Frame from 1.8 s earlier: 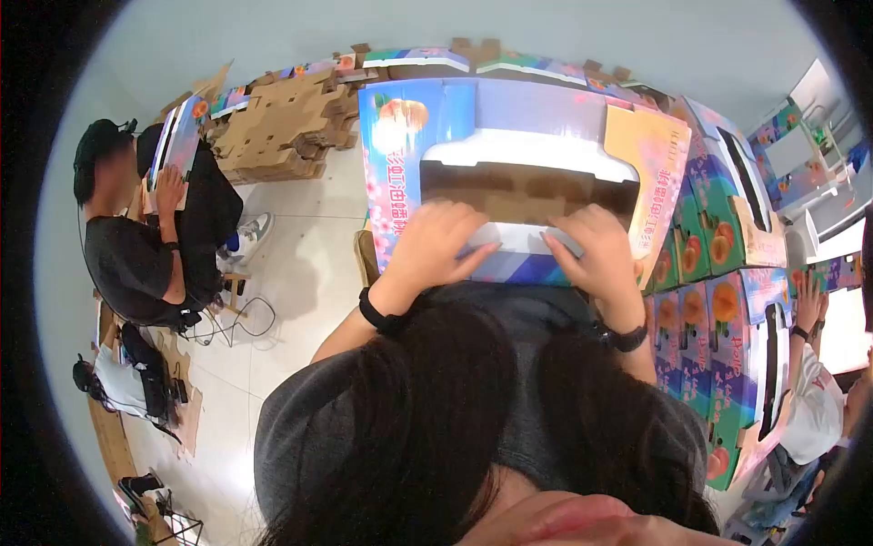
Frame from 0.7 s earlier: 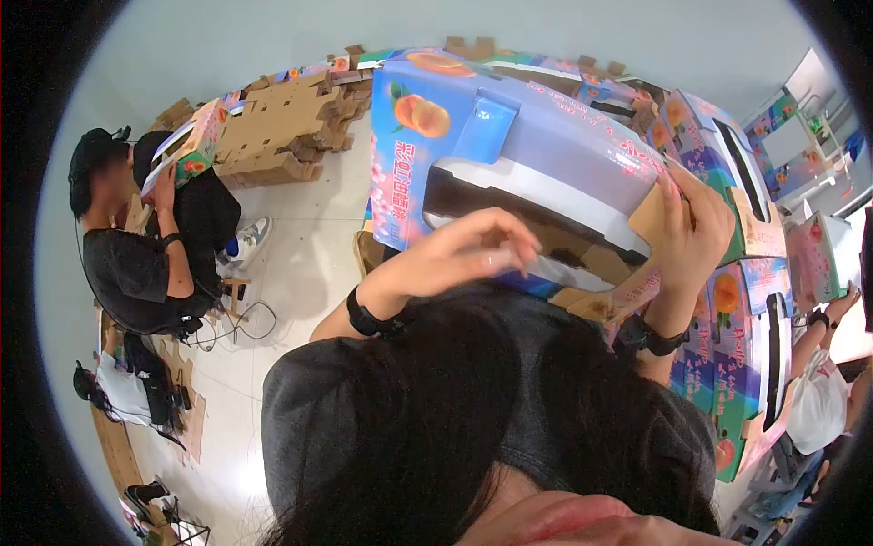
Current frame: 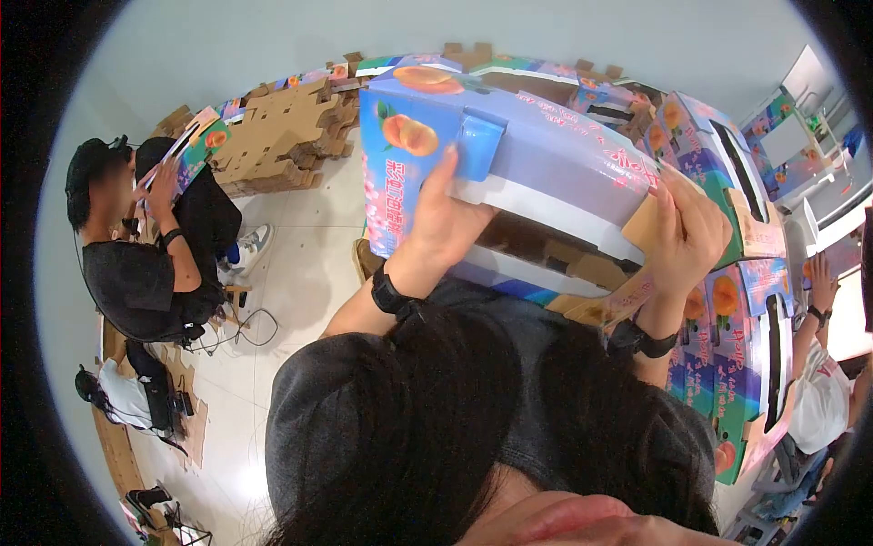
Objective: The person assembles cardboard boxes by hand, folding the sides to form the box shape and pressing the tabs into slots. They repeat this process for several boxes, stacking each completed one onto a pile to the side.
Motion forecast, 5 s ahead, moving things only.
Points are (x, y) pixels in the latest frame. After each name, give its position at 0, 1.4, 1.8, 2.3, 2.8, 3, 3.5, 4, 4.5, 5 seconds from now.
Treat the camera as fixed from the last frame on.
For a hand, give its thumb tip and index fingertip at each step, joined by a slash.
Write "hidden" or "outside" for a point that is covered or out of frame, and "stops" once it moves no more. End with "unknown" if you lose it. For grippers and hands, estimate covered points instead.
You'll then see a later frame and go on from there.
colorful peach-print cardboard box: (518, 191) (515, 192) (498, 185) (508, 189) stops
left hand: (444, 140)/(483, 127) (439, 178)/(511, 168) (522, 255)/(533, 199) (512, 254)/(514, 205) (489, 211)/(473, 216) (487, 205)/(473, 215) (468, 214)/(463, 176) (443, 282)/(449, 193) (455, 273)/(464, 192) (454, 270)/(463, 190)
right hand: (655, 186)/(666, 181) (620, 126)/(625, 128) (580, 110)/(587, 117) (534, 243)/(552, 216) (542, 231)/(557, 220) (552, 222)/(562, 222) (553, 219)/(560, 206) (575, 285)/(578, 209) (579, 270)/(573, 201) (575, 269)/(574, 198)

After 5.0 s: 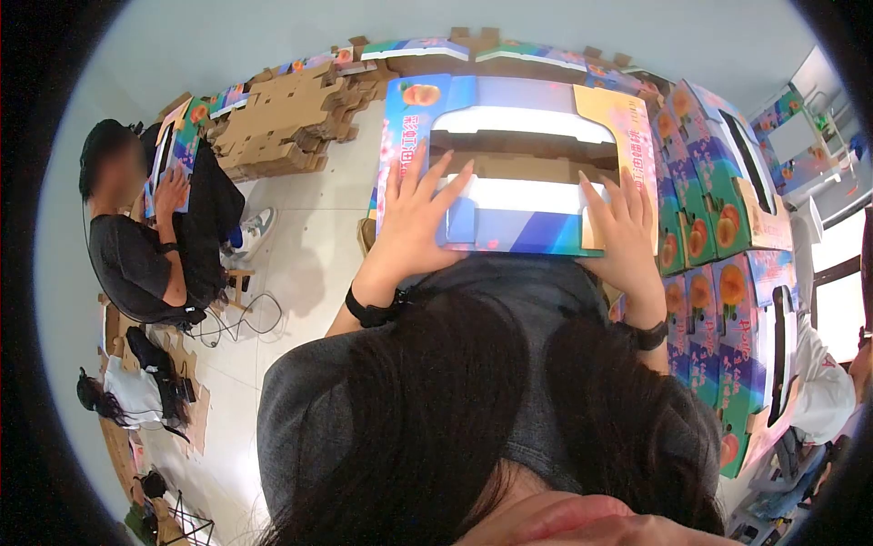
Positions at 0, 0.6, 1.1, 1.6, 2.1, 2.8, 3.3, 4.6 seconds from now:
left hand: (462, 249)/(473, 166) (458, 238)/(465, 161) (542, 270)/(557, 184) (413, 148)/(472, 189) (409, 141)/(424, 183) (467, 171)/(462, 213) (438, 157)/(460, 182) (503, 226)/(498, 195)
right hand: (584, 251)/(585, 178) (550, 239)/(542, 162) (547, 242)/(542, 170) (551, 244)/(539, 167) (548, 241)/(536, 167) (548, 238)/(538, 170) (548, 239)/(535, 172) (618, 87)/(625, 75)

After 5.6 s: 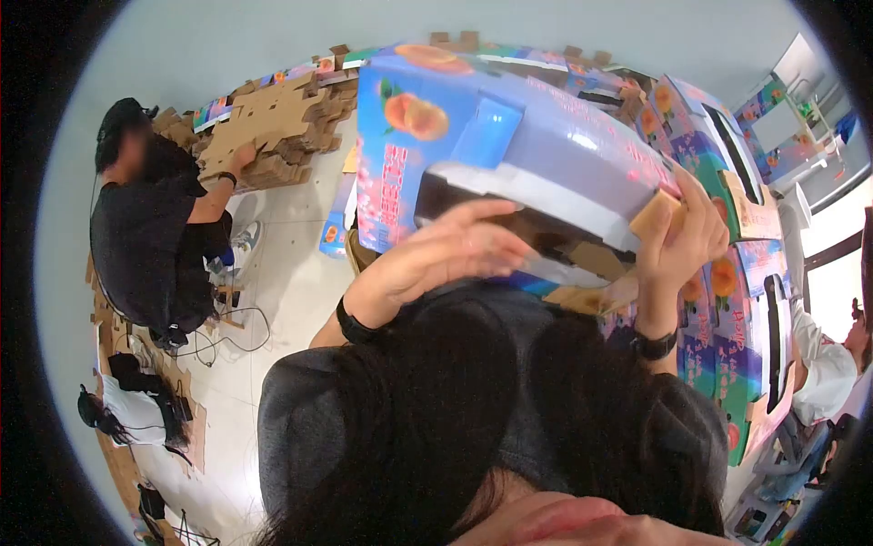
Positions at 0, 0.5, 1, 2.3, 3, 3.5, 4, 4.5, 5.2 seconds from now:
colorful peach-print cardboard box: (518, 184) (502, 194) (506, 194) (500, 168) (498, 166) (508, 158) stops
left hand: (477, 243)/(511, 206) (435, 209)/(470, 177) (437, 197)/(472, 167) (505, 255)/(517, 215) (528, 264)/(529, 175) (509, 245)/(515, 163) (497, 206)/(500, 172) (511, 218)/(491, 183) (504, 262)/(504, 176)
right hand: (661, 198)/(683, 171) (643, 214)/(662, 181) (641, 217)/(660, 186) (615, 116)/(625, 115) (591, 101)/(602, 84) (541, 276)/(538, 185) (541, 258)/(552, 181) stops

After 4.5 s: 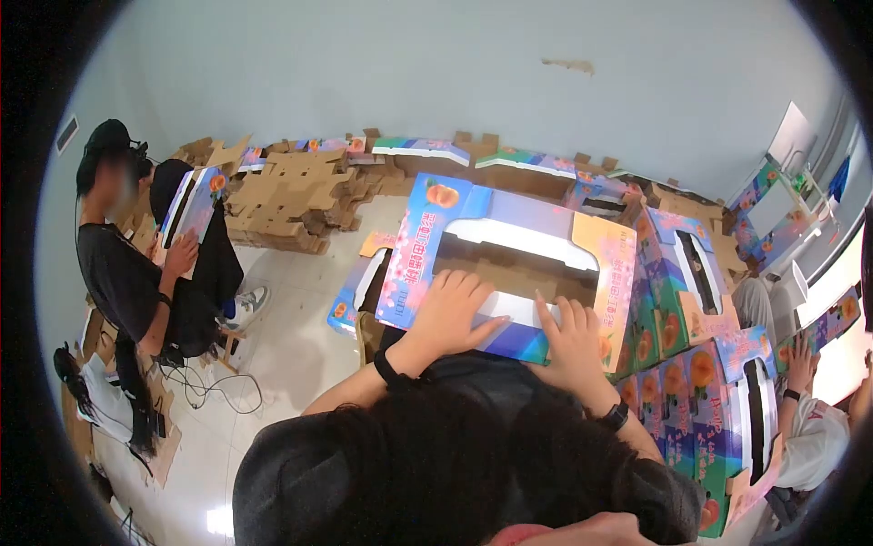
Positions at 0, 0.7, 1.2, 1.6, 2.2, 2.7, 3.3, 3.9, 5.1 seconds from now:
colorful peach-print cardboard box: (511, 270) (511, 268) (510, 271) (508, 269) (509, 175) (479, 180) (459, 204) (510, 226) (544, 288)
left hand: (503, 320)/(490, 289) (494, 357)/(501, 283) (491, 355)/(497, 285) (491, 353)/(496, 284) (471, 327)/(360, 273) (477, 326)/(420, 258) (454, 320)/(420, 262) (461, 339)/(451, 287) (440, 308)/(429, 246)
right hand: (529, 359)/(541, 297) (528, 360)/(541, 295) (528, 358)/(538, 294) (532, 363)/(536, 295) (500, 291)/(555, 224) (444, 297)/(516, 233) (560, 253)/(602, 215) (586, 302)/(579, 269) (657, 306)/(638, 289)

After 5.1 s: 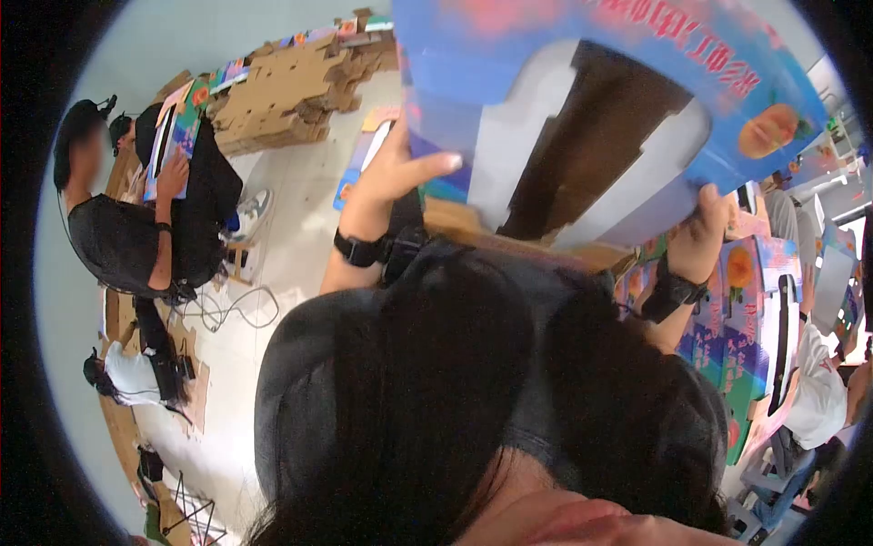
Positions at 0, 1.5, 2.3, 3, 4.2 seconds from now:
colorful peach-print cardboard box: (587, 136) (548, 118) (549, 87) (701, 37) (741, 145)
left hand: (456, 158)/(438, 93) (462, 167)/(456, 135) (458, 164)/(446, 129) (419, 132)/(397, 86) (396, 198)/(384, 167)
right hand: (715, 179)/(691, 156) (622, 157)/(612, 141) (463, 168)/(529, 73) (646, 36)/outside (606, 107)/(604, 81)

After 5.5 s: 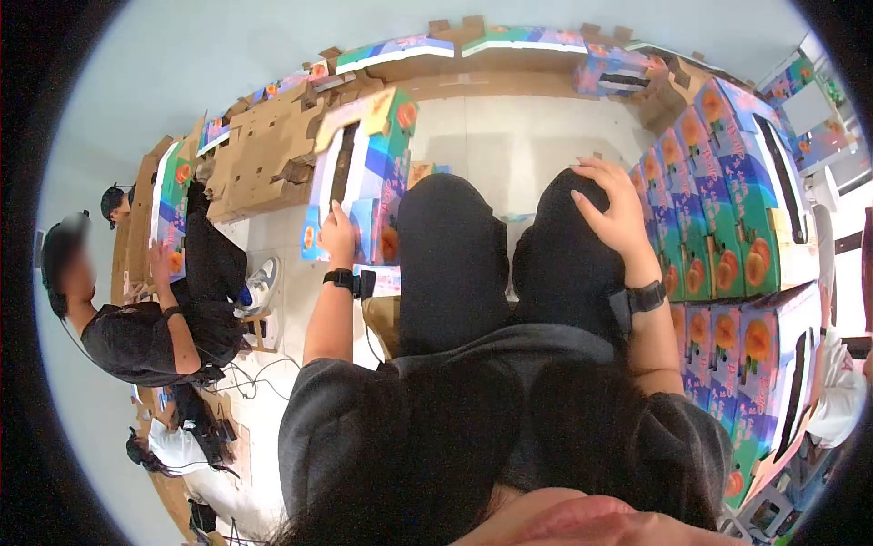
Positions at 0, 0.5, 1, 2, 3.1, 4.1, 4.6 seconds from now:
colorful peach-print cardboard box: (357, 175) (353, 189) (549, 284) (533, 361) (513, 416) (527, 425) (519, 425)
left hand: (336, 201)/(340, 213) (306, 222)/(309, 235) (453, 248)/(434, 254) (524, 335)/(498, 325) (455, 385)/(544, 353) (475, 385)/(504, 334) (447, 374)/(479, 302)
right hand: (578, 194)/(579, 171) (604, 274)/(601, 266) (585, 304)/(602, 282) (674, 335)/(702, 327) (688, 344)/(716, 335) (717, 347)/(726, 332) (699, 357)/(716, 340)

